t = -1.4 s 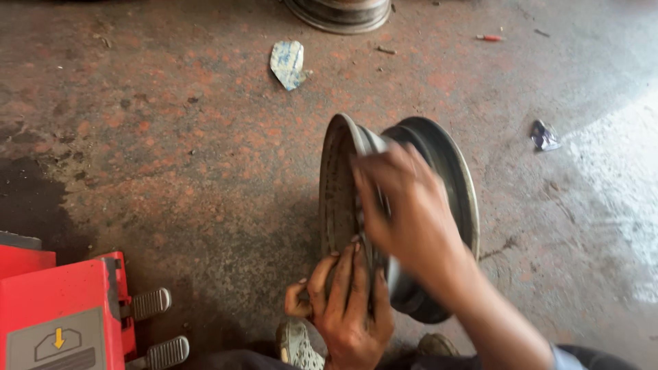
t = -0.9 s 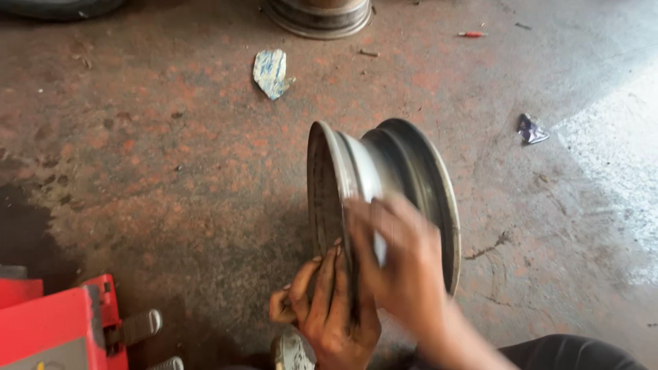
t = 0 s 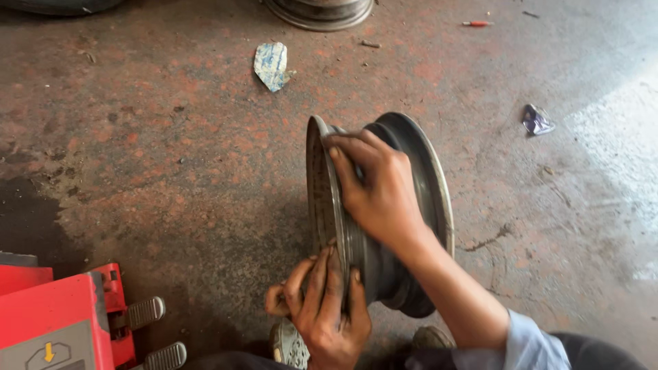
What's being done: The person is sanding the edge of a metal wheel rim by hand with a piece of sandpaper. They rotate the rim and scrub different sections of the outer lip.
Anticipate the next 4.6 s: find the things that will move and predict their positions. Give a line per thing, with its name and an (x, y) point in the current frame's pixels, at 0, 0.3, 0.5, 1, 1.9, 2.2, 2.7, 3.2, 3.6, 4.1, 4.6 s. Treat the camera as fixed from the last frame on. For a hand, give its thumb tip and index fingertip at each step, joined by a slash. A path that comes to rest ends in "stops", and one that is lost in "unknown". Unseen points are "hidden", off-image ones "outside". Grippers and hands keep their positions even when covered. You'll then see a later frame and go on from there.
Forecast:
gray metal wheel rim: (378, 213) (386, 222) (382, 228) (387, 262) (357, 235) (359, 234) (362, 227) (364, 227) (370, 224) stops
small piece of sandpaper: (331, 138) (327, 130) (325, 126) (331, 210) hidden hidden (320, 221) (311, 150) (316, 170) (323, 196) (331, 224)
left hand: (354, 272)/(336, 254) (357, 285)/(337, 263) (354, 304)/(330, 278) (363, 296)/(333, 260) (352, 278)/(333, 248) (353, 275)/(332, 244) (362, 289)/(331, 250) (350, 281)/(329, 253) (350, 269)/(327, 238) (353, 257)/(330, 231) (351, 251)/(330, 230)
right hand: (345, 176)/(336, 164) (344, 165)/(342, 157) (331, 128)/(329, 119) (347, 238)/(333, 215) (316, 203)/(305, 185) (321, 202)/(310, 183) (332, 255)/(315, 231) (330, 182)/(325, 170) (344, 212)/(335, 193) (336, 219)/(324, 199) (341, 243)/(328, 220)

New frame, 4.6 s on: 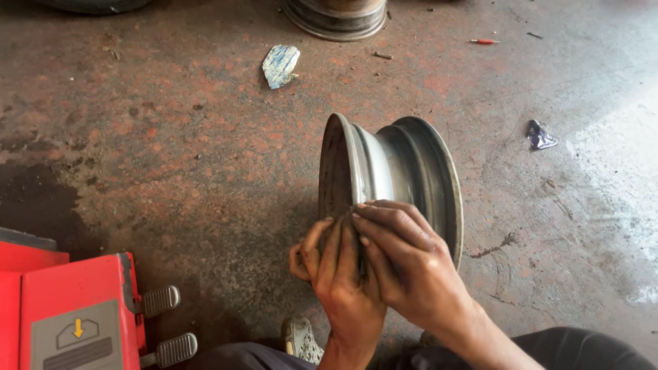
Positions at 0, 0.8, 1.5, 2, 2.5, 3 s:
gray metal wheel rim: (390, 211) (393, 214) (391, 222) (423, 221) (422, 204) (413, 207)
small piece of sandpaper: (355, 210) (357, 171) (358, 142) (455, 233) (558, 193) (505, 244)
left hand: (369, 237)/(350, 217) (368, 241)/(352, 220) (361, 266)/(340, 244) (400, 183)/(377, 155) (380, 225)/(337, 178) (402, 192)/(357, 146)
right hand: (364, 227)/(352, 205) (368, 200)/(360, 182) (370, 152)/(363, 141) (478, 242)/(471, 231) (588, 183)/(569, 168) (510, 256)/(503, 232)

